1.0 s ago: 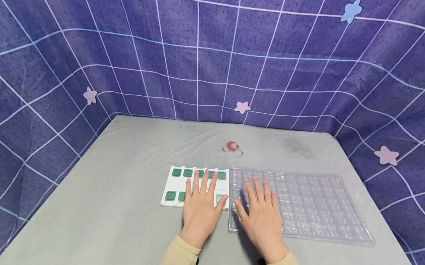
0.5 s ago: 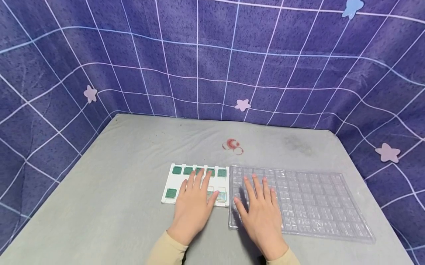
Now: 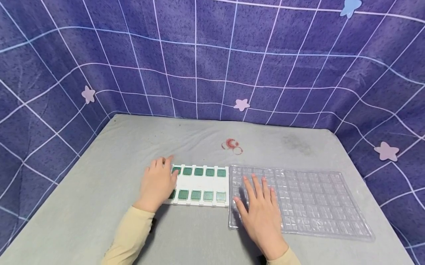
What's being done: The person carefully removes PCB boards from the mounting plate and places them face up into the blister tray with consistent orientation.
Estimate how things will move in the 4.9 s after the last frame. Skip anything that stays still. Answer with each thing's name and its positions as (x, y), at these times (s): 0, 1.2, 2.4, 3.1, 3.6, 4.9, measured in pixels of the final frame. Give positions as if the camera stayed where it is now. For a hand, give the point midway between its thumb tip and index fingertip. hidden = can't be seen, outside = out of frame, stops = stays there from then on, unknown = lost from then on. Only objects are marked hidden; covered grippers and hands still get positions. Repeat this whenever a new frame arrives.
small green square PCB: (221, 197) (221, 197) (221, 196) (237, 182) (239, 173) (237, 172)

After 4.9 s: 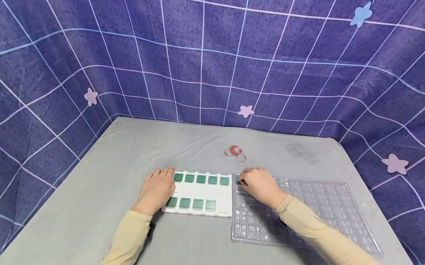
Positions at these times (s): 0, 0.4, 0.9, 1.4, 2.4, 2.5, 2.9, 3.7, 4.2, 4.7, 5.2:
small green square PCB: (224, 180) (224, 180) (224, 180) (224, 182) (224, 182) (224, 182) (225, 181) (229, 182) (246, 182) (253, 184) (253, 183)
right hand: (237, 182) (237, 181) (226, 178) (220, 183) (219, 183) (219, 184) (219, 183) (225, 184) (240, 184) (248, 186) (248, 185)

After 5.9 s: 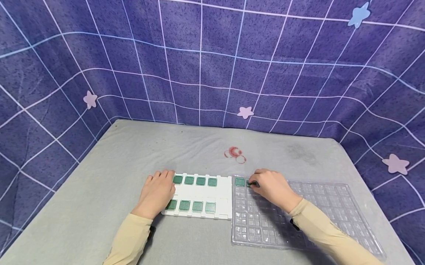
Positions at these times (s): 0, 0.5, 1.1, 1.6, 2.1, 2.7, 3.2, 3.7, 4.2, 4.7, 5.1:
right hand: (246, 185) (247, 186) (246, 184) (243, 185) (231, 192) (209, 209) stops

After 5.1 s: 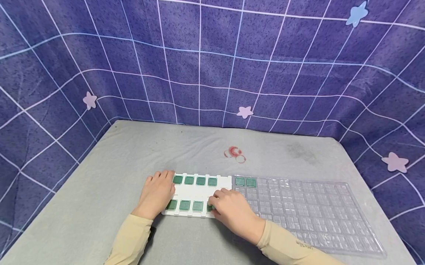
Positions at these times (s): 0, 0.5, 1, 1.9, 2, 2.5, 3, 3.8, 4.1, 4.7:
small green square PCB: (211, 208) (215, 206) (226, 203) (253, 190) (256, 188) (264, 186) stops
right hand: (209, 208) (212, 207) (223, 204) (247, 192) (250, 190) (257, 188) stops

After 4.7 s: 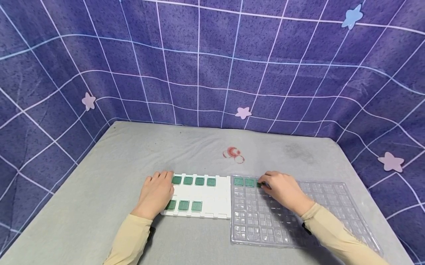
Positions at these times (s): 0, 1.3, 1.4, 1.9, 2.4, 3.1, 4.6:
right hand: (257, 185) (240, 184) (236, 183) (215, 182) (204, 185) stops

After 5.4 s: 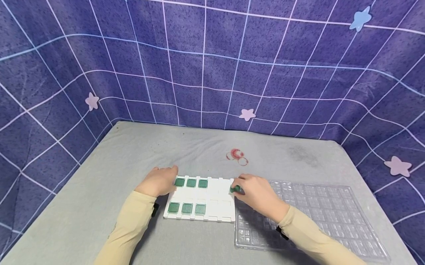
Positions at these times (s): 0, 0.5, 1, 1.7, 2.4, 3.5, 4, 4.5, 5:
small green square PCB: (235, 189) (245, 196) (244, 197) (244, 195) (243, 195) hidden hidden (243, 196) (243, 196)
right hand: (229, 192) (238, 196) (237, 199) (237, 197) (238, 191) (233, 195) (215, 201) (196, 209) (193, 212)

